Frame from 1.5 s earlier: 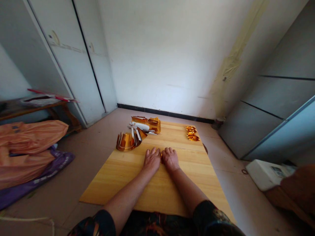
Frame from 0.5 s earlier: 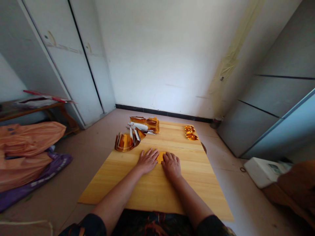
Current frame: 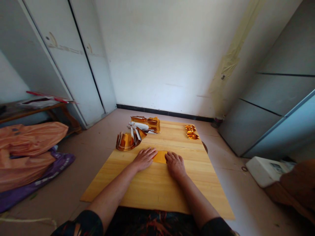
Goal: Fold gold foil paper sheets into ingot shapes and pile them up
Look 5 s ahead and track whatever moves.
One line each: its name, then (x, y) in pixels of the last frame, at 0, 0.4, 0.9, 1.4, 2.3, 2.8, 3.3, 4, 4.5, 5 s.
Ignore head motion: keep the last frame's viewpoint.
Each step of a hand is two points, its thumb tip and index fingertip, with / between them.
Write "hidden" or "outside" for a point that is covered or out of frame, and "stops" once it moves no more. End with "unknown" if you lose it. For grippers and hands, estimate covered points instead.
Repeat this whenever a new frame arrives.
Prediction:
left hand: (152, 159)/(158, 152) (152, 157)/(157, 153) (158, 165)/(157, 154) (158, 156)/(158, 154) (160, 150)/(155, 153) (157, 149)/(155, 152) (156, 153)/(156, 155) stops
right hand: (168, 160)/(164, 155) (169, 161)/(165, 155) (167, 164)/(165, 156) (167, 159)/(166, 155) (170, 153)/(169, 154) (169, 153)/(170, 153) (169, 152)/(170, 154) (171, 153)/(171, 148) (171, 154)/(170, 151) (170, 155)/(169, 154)

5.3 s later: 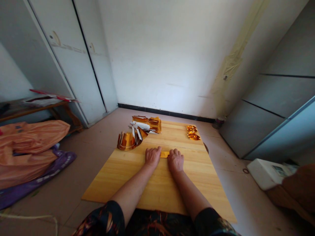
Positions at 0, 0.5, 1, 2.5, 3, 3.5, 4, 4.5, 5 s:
left hand: (159, 152)/(160, 151) (164, 155)/(164, 156) (160, 160)/(162, 160) (159, 160)/(161, 161) (159, 157)/(157, 157) (151, 156)/(156, 155) (161, 155)/(161, 150) (160, 155)/(162, 153) (158, 159)/(162, 161)
right hand: (171, 155)/(170, 155) (170, 155)/(169, 155) (170, 155)/(168, 157) (175, 154)/(171, 151) (163, 157)/(163, 156) (170, 158)/(168, 157) (173, 159)/(169, 153) (172, 157)/(169, 154) (172, 159)/(170, 161)

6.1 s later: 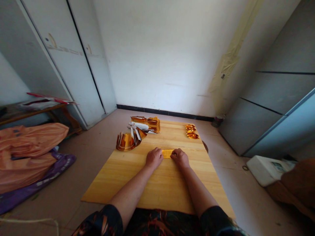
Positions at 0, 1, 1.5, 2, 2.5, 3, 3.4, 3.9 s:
left hand: (160, 154)/(161, 156) (166, 156)/(166, 159) (166, 158)/(167, 159) (161, 161)/(164, 161) (159, 162)/(164, 161) (159, 162)/(163, 162) (160, 161)/(162, 162) (162, 157)/(166, 155)
right hand: (173, 155)/(172, 155) (173, 154)/(173, 155) (173, 152)/(172, 153) (172, 154)/(170, 155) (165, 157)/(169, 154) (174, 157)/(173, 155) (180, 156)/(178, 155) (174, 157)/(171, 156)

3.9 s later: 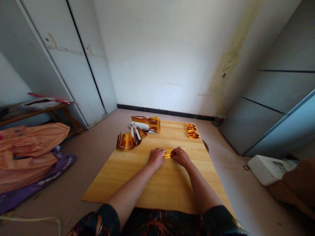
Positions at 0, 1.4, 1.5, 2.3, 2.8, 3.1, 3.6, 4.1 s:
gold foil paper sheet with white back: (168, 153) (165, 157) (166, 157) (164, 160) (164, 164) stops
left hand: (163, 156)/(166, 154) (158, 158)/(159, 148) (157, 158)/(160, 153) (153, 164)/(160, 164) (157, 166)/(159, 170) (160, 169)/(162, 168) stops
right hand: (175, 157)/(172, 155) (173, 156)/(173, 156) (172, 159)/(171, 155) (173, 166)/(169, 165) (174, 167)/(170, 169) (168, 167)/(164, 165) (175, 161)/(171, 159) (170, 158)/(168, 154)

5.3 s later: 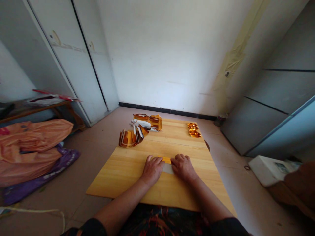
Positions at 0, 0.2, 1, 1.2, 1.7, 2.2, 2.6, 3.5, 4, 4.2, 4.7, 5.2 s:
left hand: (163, 164)/(165, 165) (164, 167)/(165, 166) (165, 172)/(165, 166) (163, 168)/(164, 167) (161, 169)/(164, 168) (162, 170)/(163, 170) (162, 168)/(163, 167) stops
right hand: (173, 164)/(172, 164) (175, 166)/(174, 163) (169, 170)/(168, 170) (169, 174)/(168, 169) (170, 165)/(169, 166) (170, 165)/(171, 167) (170, 164)/(171, 166) (171, 163)/(171, 165) (171, 163)/(171, 165) (171, 164)/(171, 165) (174, 164)/(171, 164) (170, 164)/(170, 165)

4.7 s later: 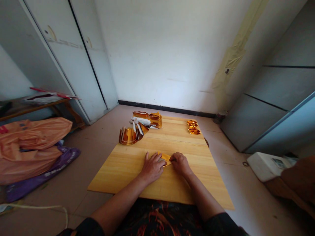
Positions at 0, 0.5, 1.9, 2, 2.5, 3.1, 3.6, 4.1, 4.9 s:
left hand: (162, 165)/(166, 165) (164, 165)/(165, 164) (159, 164)/(162, 164) (158, 165)/(161, 164) (156, 166)/(162, 163) (155, 167)/(162, 163) (155, 167)/(162, 164) (160, 165)/(160, 166) (161, 165)/(162, 165)
right hand: (174, 160)/(171, 161) (170, 161)/(170, 161) (165, 166)/(162, 164) (166, 166)/(162, 165) (165, 166)/(162, 165) (166, 166)/(163, 165) (164, 166)/(162, 162) (165, 168)/(162, 163) (164, 165)/(160, 161)

